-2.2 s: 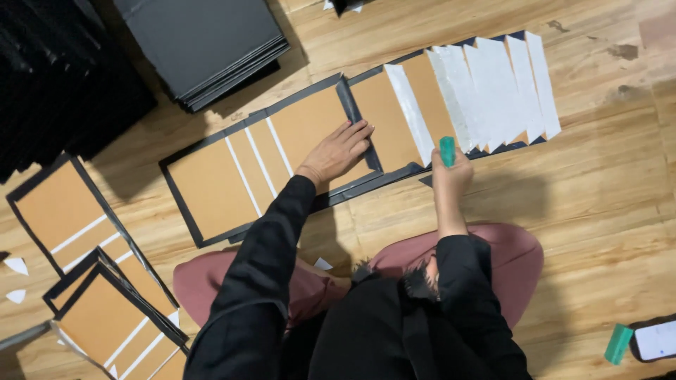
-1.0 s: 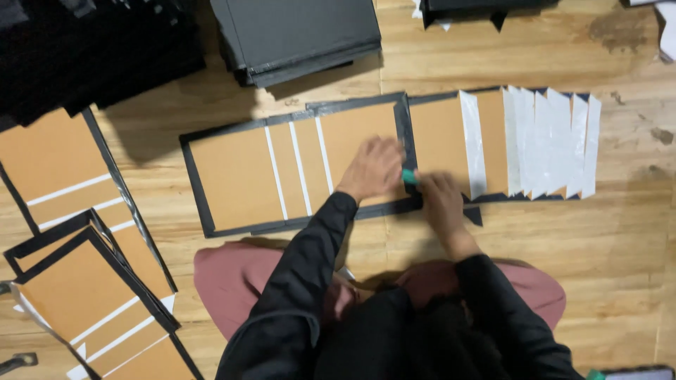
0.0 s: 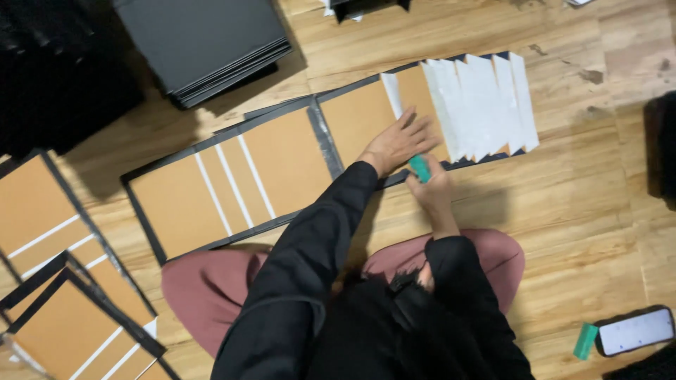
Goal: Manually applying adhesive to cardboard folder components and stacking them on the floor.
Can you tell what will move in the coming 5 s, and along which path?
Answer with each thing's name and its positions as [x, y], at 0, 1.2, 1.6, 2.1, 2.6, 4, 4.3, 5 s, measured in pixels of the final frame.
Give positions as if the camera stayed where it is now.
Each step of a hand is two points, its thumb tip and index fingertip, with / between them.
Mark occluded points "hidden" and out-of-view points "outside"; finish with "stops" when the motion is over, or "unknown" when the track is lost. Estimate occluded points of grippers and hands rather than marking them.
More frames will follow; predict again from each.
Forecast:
green plastic scraper: [420, 168] [416, 172] [462, 149] [470, 160] [376, 78] [484, 175] [463, 137] [431, 164]
black-edged cardboard folder panel: [361, 125] [347, 111] [328, 131] stops
black-edged cardboard folder panel: [417, 93] [417, 93] [381, 95] [376, 97] [366, 106] [357, 119] stops
black-edged cardboard folder panel: hidden hidden [437, 103] [437, 103] [437, 103] [401, 95] stops
left hand: [419, 145]/[438, 139] [392, 148]/[405, 128] [408, 142]/[420, 131] [404, 161]/[418, 140] [400, 160]/[396, 148] [405, 166]/[445, 131] [405, 168]/[432, 135] [409, 164]/[451, 130]
right hand: [404, 175]/[415, 162] [418, 178]/[419, 174] [458, 151]/[452, 146] [477, 145]/[462, 141] [378, 89]/[379, 75] [496, 171]/[489, 150] [453, 141]/[465, 126] [433, 168]/[435, 158]

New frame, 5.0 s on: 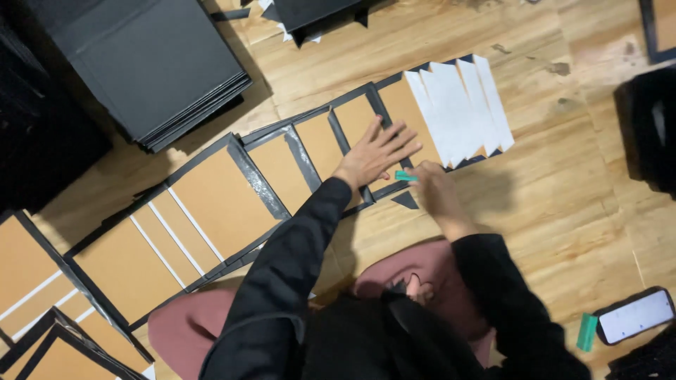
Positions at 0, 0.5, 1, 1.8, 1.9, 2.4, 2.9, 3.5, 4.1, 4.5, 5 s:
green plastic scraper: [406, 176] [461, 169] [464, 169] [405, 148] [414, 174] [472, 178] [478, 180] [478, 175] [433, 129] [413, 101] [413, 129]
black-edged cardboard folder panel: [356, 119] [334, 140] stops
black-edged cardboard folder panel: [402, 108] [378, 107] [378, 105] [374, 106] [371, 103] [347, 129] stops
black-edged cardboard folder panel: hidden [414, 109] [414, 109] [414, 109] [414, 109] [388, 108] [381, 110] [384, 116] [383, 109] [382, 109] [379, 112]
left hand: [385, 178]/[419, 143] [402, 159]/[425, 136] [381, 181]/[418, 140] [383, 181]/[392, 140] [380, 181]/[418, 133] [404, 166]/[438, 132] [396, 169]/[429, 144] [425, 160]/[441, 144] [409, 173]/[423, 144] [407, 162]/[417, 142] [401, 167]/[403, 153]
right hand: [408, 181]/[409, 170] [468, 164]/[459, 145] [472, 161]/[464, 146] [414, 158]/[417, 149] [415, 180]/[416, 169] [475, 167]/[468, 156] [486, 163]/[479, 153] [485, 158]/[479, 150] [435, 133]/[440, 126] [410, 107]/[414, 99] [416, 134]/[423, 119]

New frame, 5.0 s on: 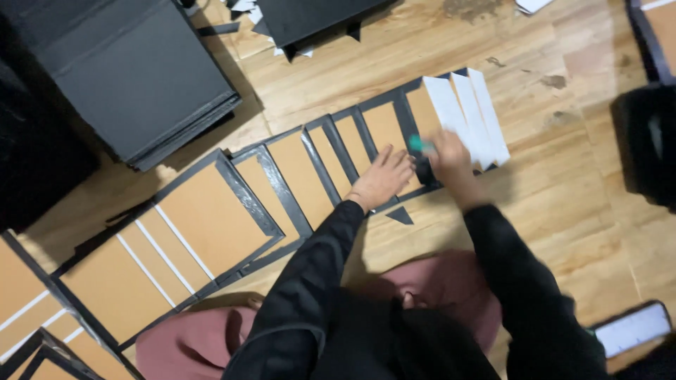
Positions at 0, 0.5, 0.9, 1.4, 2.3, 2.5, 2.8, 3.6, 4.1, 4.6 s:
green plastic scraper: [418, 144] [444, 191] [456, 177] [474, 175] [402, 177] [407, 204] [472, 186] [506, 186] [470, 149] [451, 134]
black-edged cardboard folder panel: [383, 126] [391, 129] [371, 144] stops
black-edged cardboard folder panel: [427, 111] [427, 111] [389, 122] [383, 124] [386, 135] [389, 130] [379, 122] [371, 146] stops
black-edged cardboard folder panel: [472, 114] [472, 114] [472, 114] [472, 114] [472, 114] [472, 114] [472, 114] [425, 119] [408, 127] [403, 124]
left hand: [406, 182]/[408, 168] [408, 184]/[431, 161] [403, 193]/[421, 163] [392, 183]/[413, 163] [385, 184]/[381, 177] [391, 176]/[407, 156] [399, 180]/[402, 163] [456, 172]/[479, 140] [442, 178]/[448, 150] [436, 176]/[443, 151]
right hand: [421, 149]/[428, 134] [450, 196]/[450, 182] [444, 178]/[454, 172] [474, 173]/[469, 163] [406, 187]/[411, 177] [409, 211]/[414, 198] [483, 191]/[479, 192] [533, 179]/[518, 166] [465, 150]/[463, 141] [449, 141]/[459, 138]

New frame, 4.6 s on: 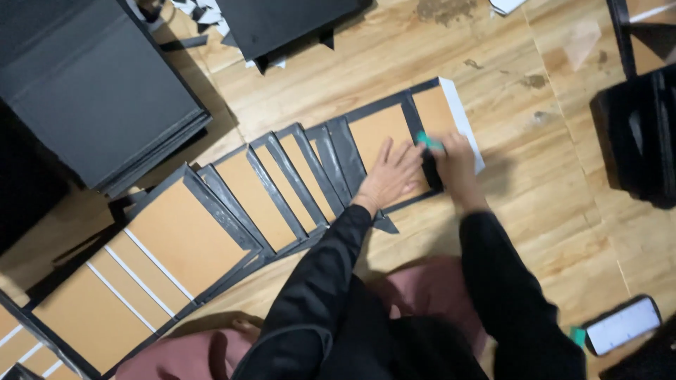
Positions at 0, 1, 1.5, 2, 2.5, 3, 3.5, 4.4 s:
green plastic scraper: [428, 141] [477, 167] [484, 139] [449, 128] [433, 90] [463, 208] [411, 112] [355, 167]
black-edged cardboard folder panel: [143, 272] [143, 272] [143, 272] [143, 272] [143, 272] [143, 272] [143, 272] [152, 284]
black-edged cardboard folder panel: [348, 156] [348, 156] [348, 156] [348, 156] [348, 156] [348, 156] [348, 156] [364, 189]
black-edged cardboard folder panel: [378, 134] [375, 143] [375, 143] [375, 143] [375, 143] [379, 140] [381, 145] [408, 146]
black-edged cardboard folder panel: [435, 112] [425, 112] [421, 117] [423, 119] [423, 122] [437, 158] stops
left hand: [415, 184]/[421, 159] [461, 155]/[485, 140] [440, 173]/[449, 146] [444, 171]/[443, 153] [444, 166]/[436, 160] [435, 170]/[428, 161] [414, 214]/[425, 188] [313, 259]/[300, 234]
right hand: [425, 148]/[435, 145] [459, 173]/[468, 177] [476, 149]/[481, 130] [446, 129]/[447, 122] [430, 95]/[432, 85] [467, 210]/[462, 203] [413, 120]/[414, 106] [362, 167]/[360, 149]

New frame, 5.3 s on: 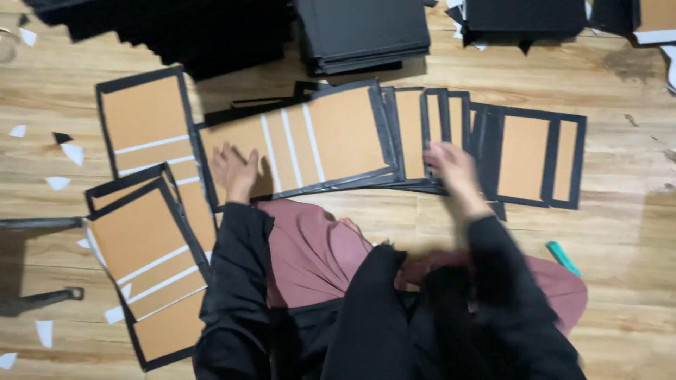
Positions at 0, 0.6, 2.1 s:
black-edged cardboard folder panel: [293, 148] [293, 151] [388, 142]
black-edged cardboard folder panel: [410, 132] [407, 111] hidden
black-edged cardboard folder panel: [434, 118] [432, 135] hidden
left hand: [258, 153]/[227, 144] [255, 169]/[225, 167] [277, 153]/[266, 159]
right hand: [434, 147]/[430, 144] [372, 144]/[400, 136] [464, 159]/[486, 160]

